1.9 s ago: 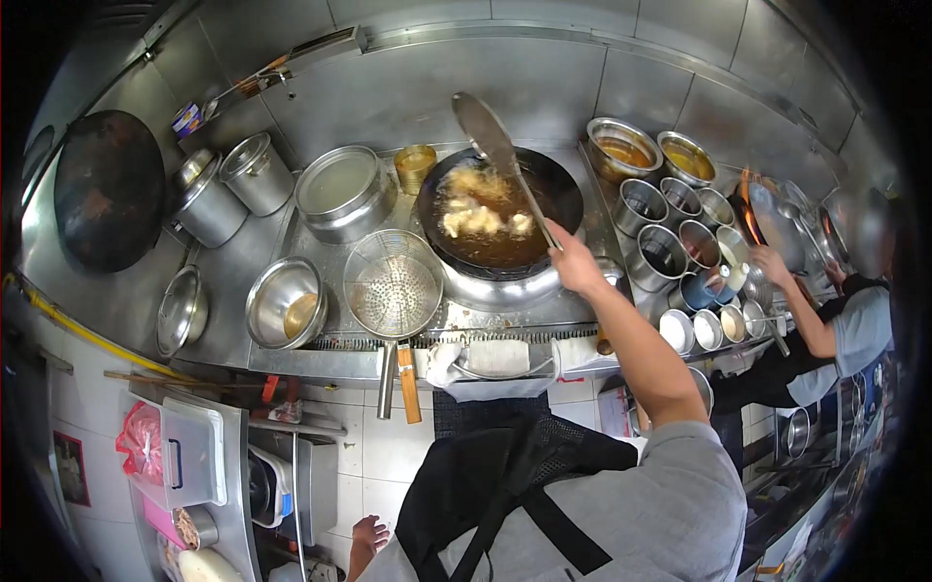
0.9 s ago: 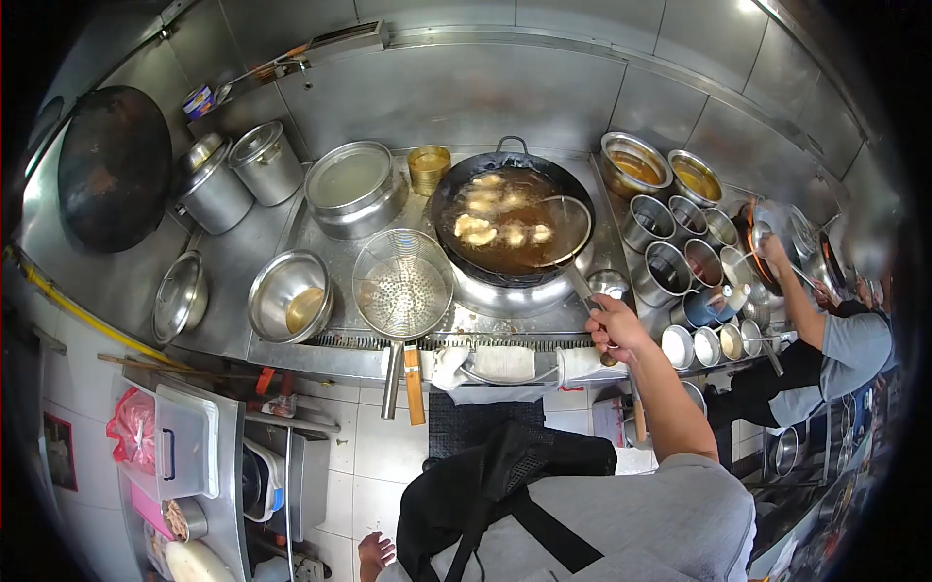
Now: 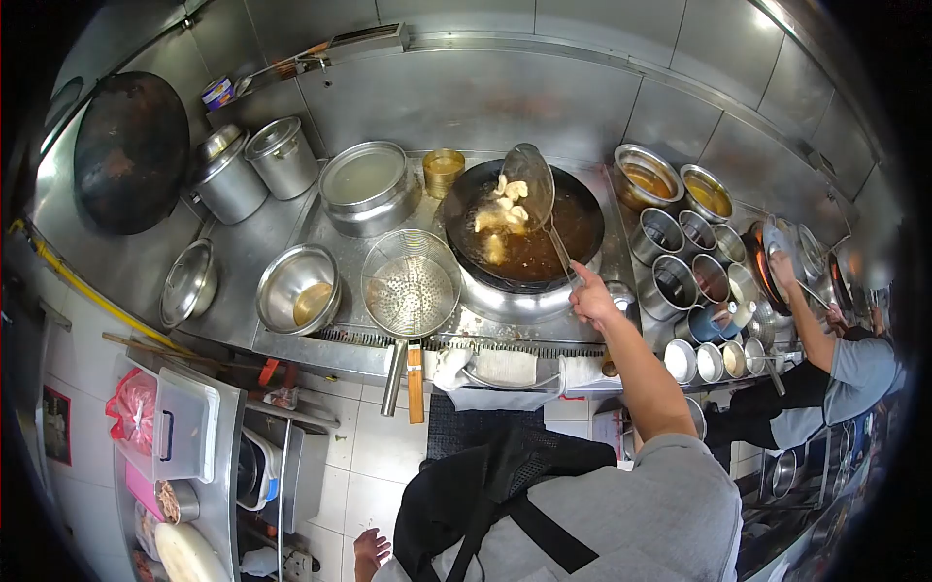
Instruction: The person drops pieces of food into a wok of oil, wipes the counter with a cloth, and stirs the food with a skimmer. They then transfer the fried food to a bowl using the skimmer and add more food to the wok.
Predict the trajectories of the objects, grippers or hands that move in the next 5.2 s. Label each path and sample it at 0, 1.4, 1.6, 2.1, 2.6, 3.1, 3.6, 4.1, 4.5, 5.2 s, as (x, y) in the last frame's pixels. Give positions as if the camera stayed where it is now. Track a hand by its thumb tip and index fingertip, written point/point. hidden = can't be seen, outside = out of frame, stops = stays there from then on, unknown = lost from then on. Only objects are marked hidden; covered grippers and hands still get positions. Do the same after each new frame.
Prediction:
fine mesh skimmer with metal handle: (530, 189) (490, 181) (485, 216) (589, 198) (539, 210) (512, 194) (486, 173) (511, 180) (524, 178) (502, 207)
battered fried food pieces: (504, 208) (519, 223) (519, 223) (519, 223) (515, 215) (495, 216) (469, 248) stops
left hand: (377, 528)/(379, 523) (365, 490)/(371, 488) (367, 494)/(371, 489) (357, 488)/(362, 485) (373, 500)/(376, 495) (377, 498)/(381, 496) (374, 499)/(379, 497) (359, 493)/(364, 491) (360, 483)/(364, 482) (373, 492)/(378, 490)
right hand: (575, 290)/(574, 259) (580, 315)/(572, 276) (563, 323)/(557, 290) (615, 300)/(621, 269) (577, 290)/(575, 273) (565, 293)/(562, 267) (560, 285)/(551, 251) (565, 302)/(565, 270) (579, 323)/(578, 289) (562, 327)/(557, 298)

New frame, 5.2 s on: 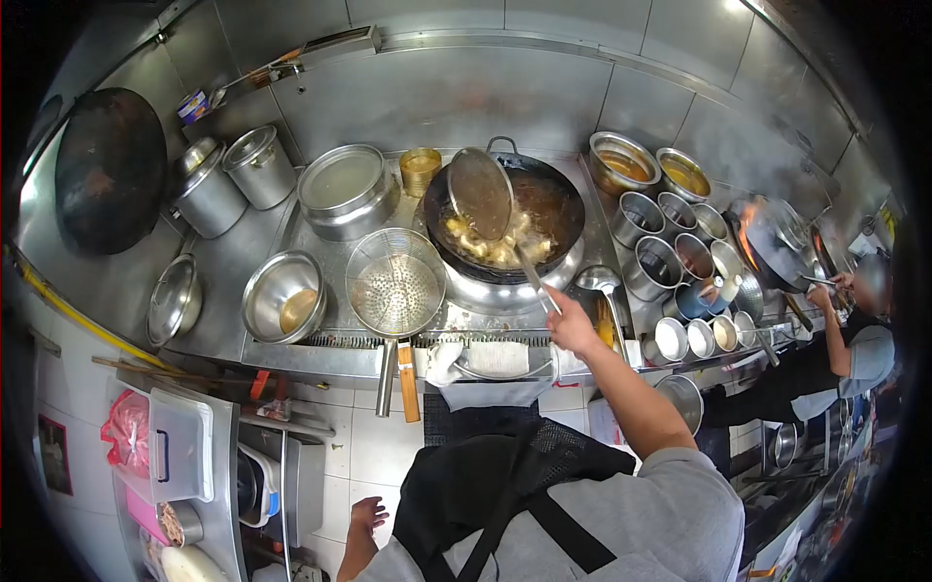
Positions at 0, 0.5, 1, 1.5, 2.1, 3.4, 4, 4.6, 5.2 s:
fine mesh skimmer with metal handle: (482, 196) (563, 165) (537, 229) (494, 194) (479, 136) (539, 190) (485, 184) (472, 177) (476, 192)
battered fried food pieces: (495, 242) (495, 242) (495, 226) (464, 205) (472, 207) (472, 207) (465, 214) (484, 225) (484, 225)
left hand: (376, 496)/(380, 494) (379, 519)/(381, 514) (377, 519)/(381, 516) (360, 512)/(365, 509) (365, 506)/(370, 504) (381, 509)/(381, 506) (367, 498)/(369, 497) (363, 496)/(368, 495) (355, 505)/(359, 505)
right hand: (551, 310)/(544, 283) (586, 271)/(585, 252) (575, 307)/(573, 287) (528, 283)/(531, 260) (537, 260)/(532, 225) (586, 266)/(586, 246) (555, 267)/(548, 243) (530, 288)/(525, 255) (518, 305)/(515, 275)

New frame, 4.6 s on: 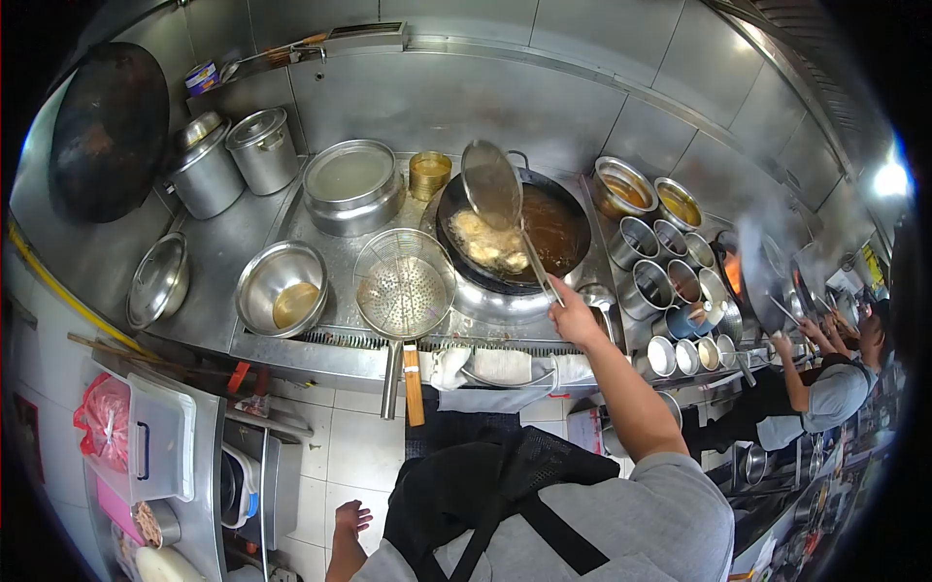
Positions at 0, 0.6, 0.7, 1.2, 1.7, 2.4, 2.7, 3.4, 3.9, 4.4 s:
fine mesh skimmer with metal handle: (492, 188) (492, 202) (508, 182) (556, 207) (533, 176) (512, 176) (513, 191) (509, 220) stops
white cloth towel: (489, 399) (489, 399) (489, 399) (489, 399) (489, 399) (489, 399) (489, 399) (488, 407) (503, 419) (497, 428)
left hand: (358, 500)/(361, 499) (348, 509)/(351, 509) (350, 508)/(352, 507) (366, 487)/(368, 487) (396, 472)/(396, 472) (401, 486)/(401, 487) (412, 462)/(411, 464) (479, 445)/(470, 432) (546, 457)/(545, 455) (516, 437)/(520, 429)
right hand: (554, 300)/(550, 268) (535, 315)/(533, 287) (539, 298)/(543, 269) (589, 338)/(594, 307) (604, 299)/(601, 270) (611, 303)/(606, 273) (573, 286)/(567, 254) (573, 455)/(555, 439) (547, 478)/(530, 456) (530, 465)/(515, 451)

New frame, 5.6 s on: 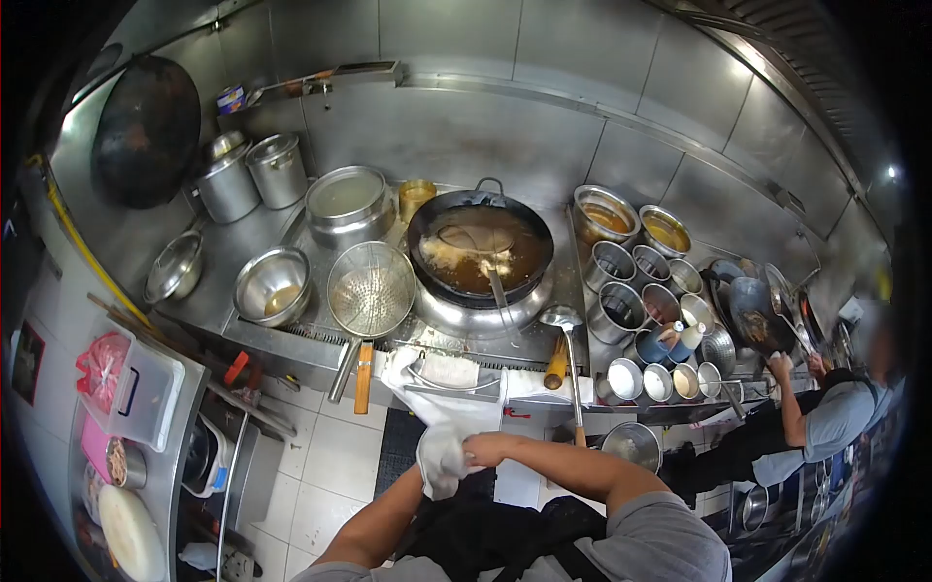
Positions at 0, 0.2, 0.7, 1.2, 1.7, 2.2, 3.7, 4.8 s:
fine mesh skimmer with metal handle: (476, 240) (476, 240) (477, 241) (534, 210) (538, 239) (510, 218) (397, 163) (451, 238)
white cloth towel: (444, 434) (435, 436) (445, 408) stops
left hand: (463, 458)/(466, 446) (377, 498)/(370, 499) (359, 532)/(363, 533) (311, 449)/(313, 448) (331, 445)/(334, 444) (336, 457)/(338, 457) (334, 485)/(335, 482) (345, 359)/(351, 361)
right hand: (470, 455)/(461, 446) (490, 411)/(477, 400) (502, 329)/(505, 291) (543, 304)/(545, 276) (534, 319)/(546, 300) (556, 304)/(558, 281) (431, 214)/(427, 195) (525, 336)/(510, 305)

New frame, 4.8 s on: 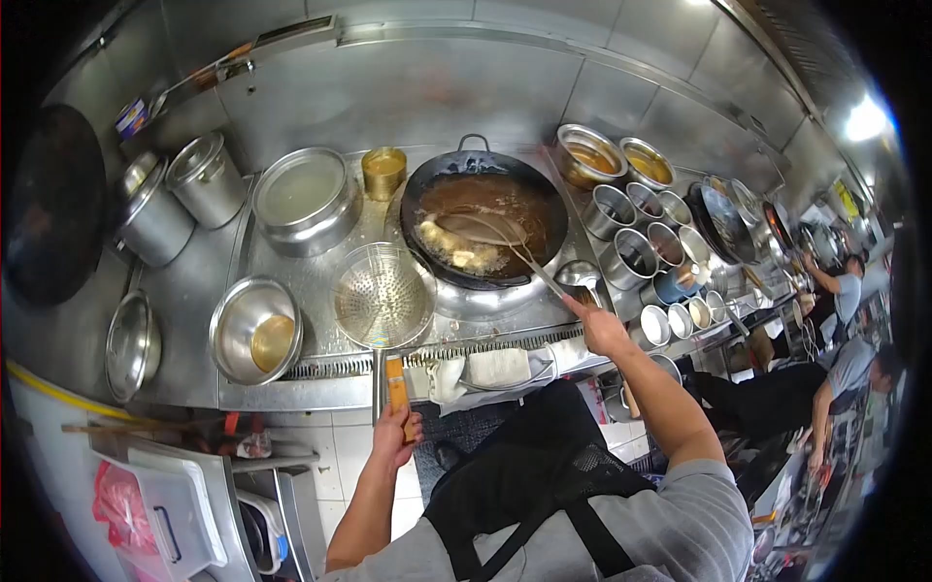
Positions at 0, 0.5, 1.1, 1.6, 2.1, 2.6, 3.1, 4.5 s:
fine mesh skimmer with metal handle: (482, 228) (503, 212) (501, 213) (552, 136) (408, 238) (256, 329) (278, 335) (278, 335)
wire spider strainer with wooden handle: (383, 297) (393, 169) (481, 231) (506, 229) (481, 159) (427, 175) (492, 190) (507, 128)
long steel ladle with wooden grip: (578, 274) (578, 274) (578, 274) (578, 274) (578, 274) (578, 274) (575, 276) (531, 105)
battered fried food pieces: (457, 247) (457, 247) (494, 243) (517, 228) (491, 159) (431, 175) (506, 186) (511, 106)
left hand: (401, 404)/(406, 403) (376, 319)/(361, 291) (506, 296)/(503, 294) (540, 297)/(529, 292) (534, 260)/(523, 248) (445, 307)/(431, 286) (519, 280)/(512, 270) (561, 258)/(543, 233)
right hand: (593, 324)/(569, 294) (599, 323)/(587, 292) (590, 329)/(578, 304) (620, 269)/(614, 242) (540, 310)/(520, 295) (403, 387)/(386, 387) (619, 389)/(628, 377) (634, 261)/(641, 207)

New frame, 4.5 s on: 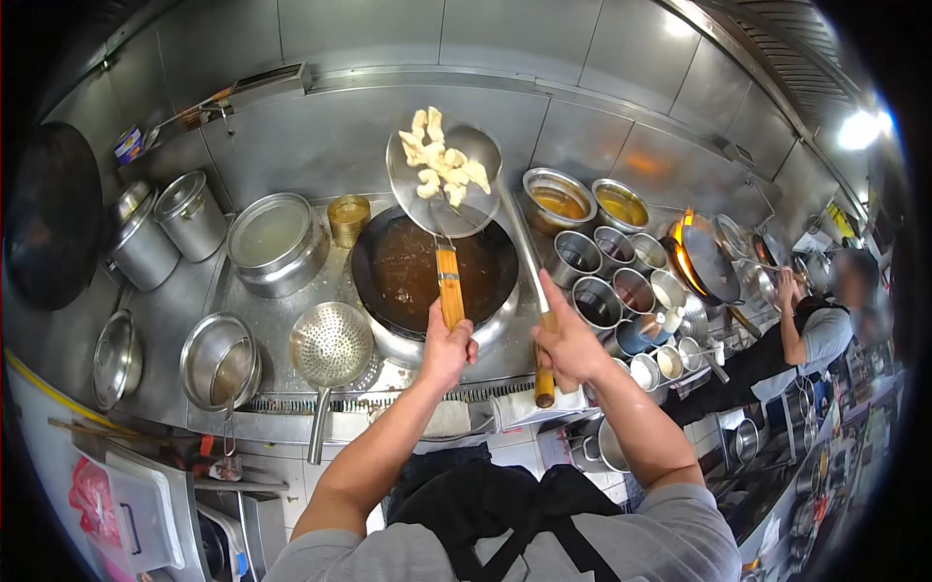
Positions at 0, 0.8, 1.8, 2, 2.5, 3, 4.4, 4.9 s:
wire spider strainer with wooden handle: (443, 180) (452, 277) (386, 262) (301, 274) (220, 364) hidden hidden hidden
long steel ladle with wooden grip: (472, 154) (454, 212) (426, 248) (430, 228) (471, 258) (707, 463) hidden hidden
battered fried food pieces: (441, 159) (464, 221) (422, 257) (423, 237) (465, 262) (704, 469) outside outside
left hand: (469, 320)/(453, 293) (453, 370)/(452, 361) (409, 383)/(396, 360) (350, 402)/(335, 381) (248, 429)/(236, 416) (457, 447)/(483, 426) outside unknown
right hand: (545, 323)/(554, 263) (552, 328)/(532, 298) (534, 356)/(510, 330) (542, 351)/(517, 321) (535, 384)/(522, 354) outside unknown

